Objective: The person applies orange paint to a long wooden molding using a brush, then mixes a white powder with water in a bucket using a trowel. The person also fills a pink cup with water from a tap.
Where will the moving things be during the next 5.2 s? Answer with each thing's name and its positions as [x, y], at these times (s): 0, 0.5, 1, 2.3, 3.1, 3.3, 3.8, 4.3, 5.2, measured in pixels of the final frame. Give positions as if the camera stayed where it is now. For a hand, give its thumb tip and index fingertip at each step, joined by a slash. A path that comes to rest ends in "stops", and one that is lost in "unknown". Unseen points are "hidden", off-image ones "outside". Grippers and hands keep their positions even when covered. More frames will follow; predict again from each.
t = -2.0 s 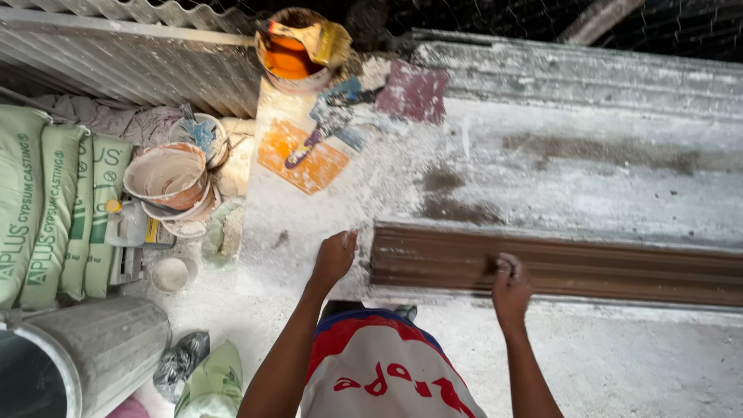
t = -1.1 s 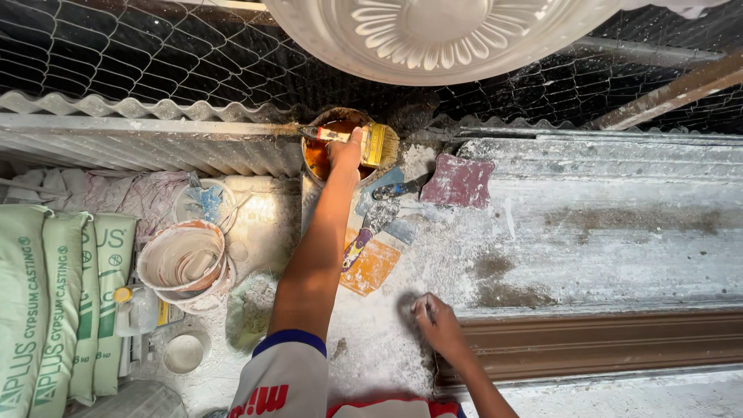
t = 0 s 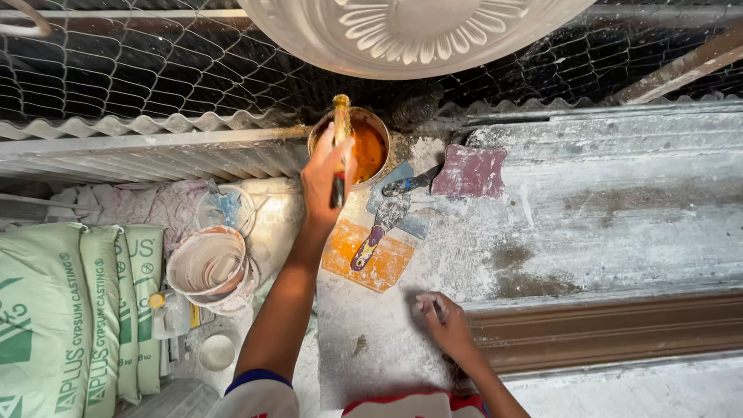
wide yellow paintbrush with black-tipped handle: [341, 145] [344, 157] [328, 173] outside outside outside outside outside outside
left hand: [347, 157]/[344, 139] [346, 160]/[345, 147] [333, 170]/[326, 160] outside outside outside outside outside outside
right hand: [428, 306]/[422, 299] [454, 317]/[442, 317] [482, 329]/[471, 332] outside outside outside outside outside outside

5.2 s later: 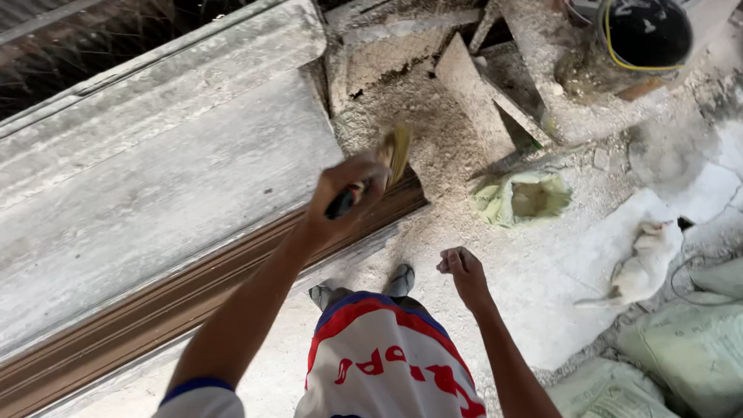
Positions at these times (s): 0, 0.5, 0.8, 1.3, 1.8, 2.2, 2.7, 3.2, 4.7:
wide yellow paintbrush with black-tipped handle: [376, 172] [393, 139] [442, 134] [422, 204] [408, 211] [295, 266] [151, 342] [13, 410] outside
left hand: [383, 181]/[387, 166] [384, 130]/[387, 111] [451, 165]/[456, 147] [427, 206]/[438, 201] [407, 221]/[420, 207] [288, 281]/[304, 262] [143, 360]/[161, 343] outside/[28, 402] outside
right hand: [452, 251]/[443, 257] [462, 251]/[453, 257] [462, 259]/[459, 266] [458, 260]/[449, 254] [449, 274]/[442, 268] [372, 295]/[369, 288] [241, 398]/[248, 383] outside outside

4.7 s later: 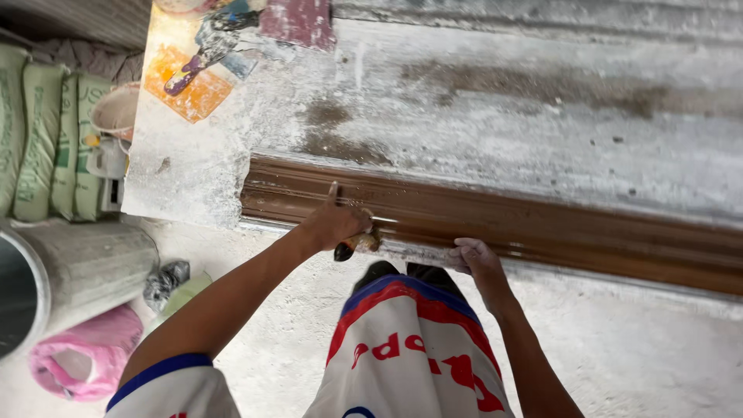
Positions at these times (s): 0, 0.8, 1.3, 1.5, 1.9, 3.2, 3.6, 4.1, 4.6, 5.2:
wide yellow paintbrush with black-tipped handle: [358, 242] [230, 220] [290, 182] [368, 195] [534, 215] outside outside outside outside outside
left hand: [345, 232]/[369, 230] [220, 210]/[238, 206] [296, 195]/[287, 198] [372, 205]/[368, 202] [540, 233]/[533, 220] outside outside outside outside outside
right hand: [467, 243]/[458, 239] [390, 244]/[389, 239] [429, 285]/[426, 276] [479, 297]/[475, 288] [615, 346]/[600, 336] outside outside outside outside outside

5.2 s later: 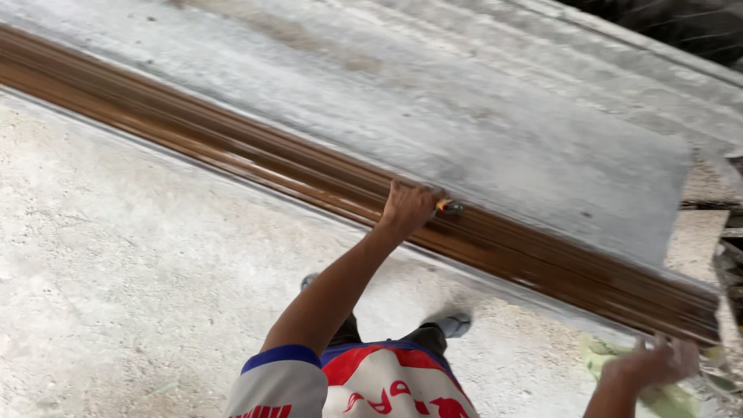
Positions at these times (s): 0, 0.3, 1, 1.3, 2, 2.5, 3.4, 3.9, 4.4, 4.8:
wide yellow paintbrush with black-tipped handle: [442, 204] [320, 161] [100, 74] outside outside outside [78, 54] [245, 114] [411, 182] [495, 215]
left hand: [435, 212]/[447, 190] [311, 149]/[325, 139] [86, 69]/[106, 61] outside outside outside [74, 64]/[87, 47] [241, 124]/[253, 105] [407, 188]/[420, 169] [492, 221]/[507, 205]
right hand: [671, 343]/[696, 346] [449, 230]/[459, 223] [137, 80]/[140, 77] outside outside outside [78, 100]/[97, 95] [214, 208]/[229, 200] [393, 280]/[399, 271] [503, 328]/[504, 320]

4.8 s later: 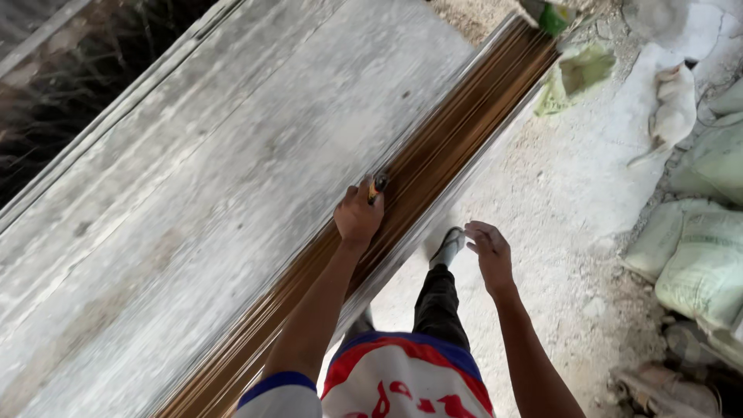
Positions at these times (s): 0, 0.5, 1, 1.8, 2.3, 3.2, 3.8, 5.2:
wide yellow paintbrush with black-tipped handle: [374, 192] [466, 86] [521, 15] [516, 29] [398, 163] outside outside outside
left hand: [379, 196]/[369, 177] [472, 89]/[466, 69] [529, 11]/[517, 9] [523, 27]/[516, 43] [408, 157]/[396, 168] outside outside outside
right hand: [480, 232]/[473, 224] [540, 110]/[519, 115] [526, 118]/[499, 129] [530, 111]/[510, 124] [534, 91]/[541, 78] outside outside outside

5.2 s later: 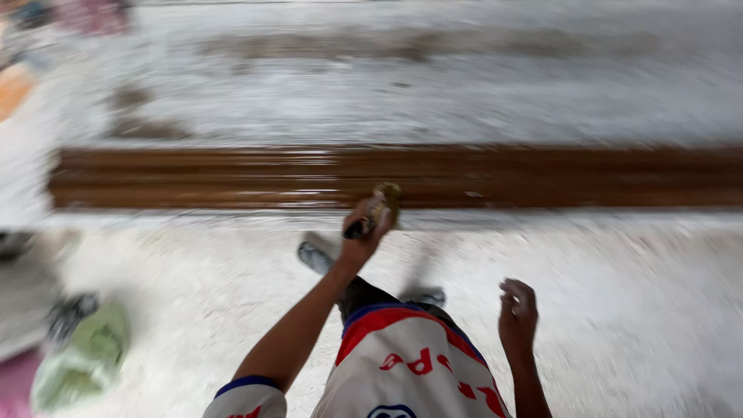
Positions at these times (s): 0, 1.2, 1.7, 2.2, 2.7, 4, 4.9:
wide yellow paintbrush with black-tipped handle: [375, 210] outside outside outside outside [135, 331] [60, 79]
left hand: [387, 217]/[382, 199] outside outside outside outside/[591, 413] [134, 327]/[145, 314] [50, 84]/[56, 89]
right hand: [507, 291]/[505, 282] outside outside outside [663, 285]/[643, 283] [241, 225]/[241, 225] [229, 107]/[231, 108]

